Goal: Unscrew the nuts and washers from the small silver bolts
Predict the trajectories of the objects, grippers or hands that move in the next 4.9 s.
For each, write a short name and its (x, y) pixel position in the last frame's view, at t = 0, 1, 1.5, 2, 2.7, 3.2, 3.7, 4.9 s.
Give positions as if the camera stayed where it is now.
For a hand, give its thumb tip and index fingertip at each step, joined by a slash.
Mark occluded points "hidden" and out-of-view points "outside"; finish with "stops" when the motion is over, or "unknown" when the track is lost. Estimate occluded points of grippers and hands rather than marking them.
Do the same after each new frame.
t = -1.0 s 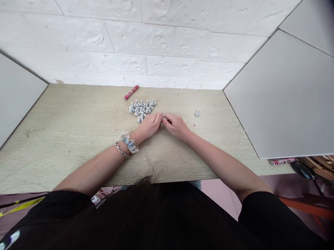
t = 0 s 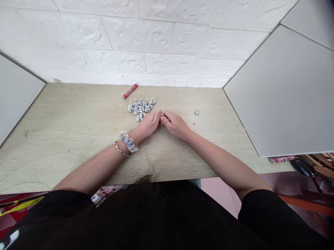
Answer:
right hand: (161, 117)/(165, 122) (163, 119)/(162, 116) (161, 118)/(163, 121) (161, 120)/(164, 119) (164, 121)/(164, 115) (161, 118)/(163, 121) (160, 119)/(164, 122) (162, 122)/(163, 115)

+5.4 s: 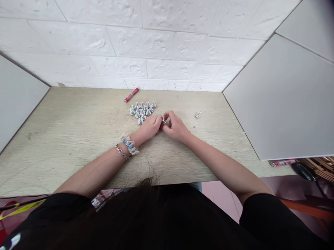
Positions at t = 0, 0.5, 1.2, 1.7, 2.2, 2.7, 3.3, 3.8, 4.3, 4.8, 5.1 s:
right hand: (163, 126)/(163, 119) (165, 125)/(162, 120) (165, 125)/(163, 117) (162, 120)/(166, 127) (162, 122)/(165, 122) (163, 121)/(165, 125) (164, 117)/(165, 126) (167, 126)/(165, 120) (163, 118)/(165, 126) (165, 123)/(166, 121) (164, 119)/(166, 124)

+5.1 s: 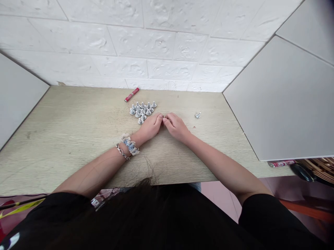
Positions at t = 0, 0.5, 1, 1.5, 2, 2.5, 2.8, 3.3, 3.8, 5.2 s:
right hand: (164, 119)/(166, 124) (163, 123)/(165, 122) (163, 122)/(165, 123) (164, 120)/(165, 125) (163, 124)/(165, 124) (162, 124)/(164, 125) (161, 122)/(163, 124) (167, 125)/(166, 117) (165, 115)/(167, 126) (163, 119)/(164, 126)

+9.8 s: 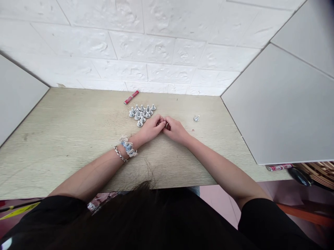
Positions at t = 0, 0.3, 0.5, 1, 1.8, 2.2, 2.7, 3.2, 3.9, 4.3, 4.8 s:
left hand: (165, 122)/(162, 125) (166, 122)/(162, 125) (165, 123)/(162, 126) (163, 119)/(161, 124) (162, 117)/(160, 123) (163, 118)/(161, 124) (162, 117)/(161, 124) (163, 118)/(162, 125) (162, 116)/(161, 124) stops
right hand: (163, 128)/(163, 126) (162, 128)/(163, 126) (163, 128)/(164, 127) (162, 128)/(162, 125) (163, 127)/(162, 118) (164, 117)/(166, 127) (162, 121)/(167, 127) (163, 120)/(164, 129) (163, 120)/(164, 128) (163, 126)/(164, 127) (161, 124)/(160, 124)

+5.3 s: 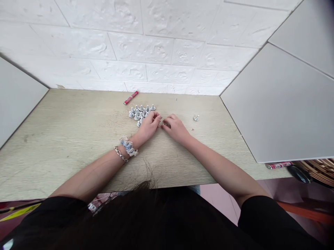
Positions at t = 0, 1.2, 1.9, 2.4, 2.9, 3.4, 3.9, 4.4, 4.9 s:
small silver bolt: (158, 116) hidden hidden hidden hidden hidden (162, 121) (162, 122) (156, 113)
left hand: (160, 117)/(159, 119) (160, 124)/(163, 120) (165, 127)/(166, 119) (163, 126)/(165, 118) (161, 127)/(165, 118) (162, 125)/(164, 122) (161, 124)/(163, 122) (163, 123)/(162, 126) (157, 115)/(159, 117)
right hand: (162, 126)/(163, 126) (163, 125)/(162, 125) (164, 121)/(164, 122) (161, 123)/(161, 122) (162, 124)/(160, 120) (163, 123)/(159, 123) (164, 124)/(159, 122) (165, 120)/(162, 118) (162, 125)/(159, 127)

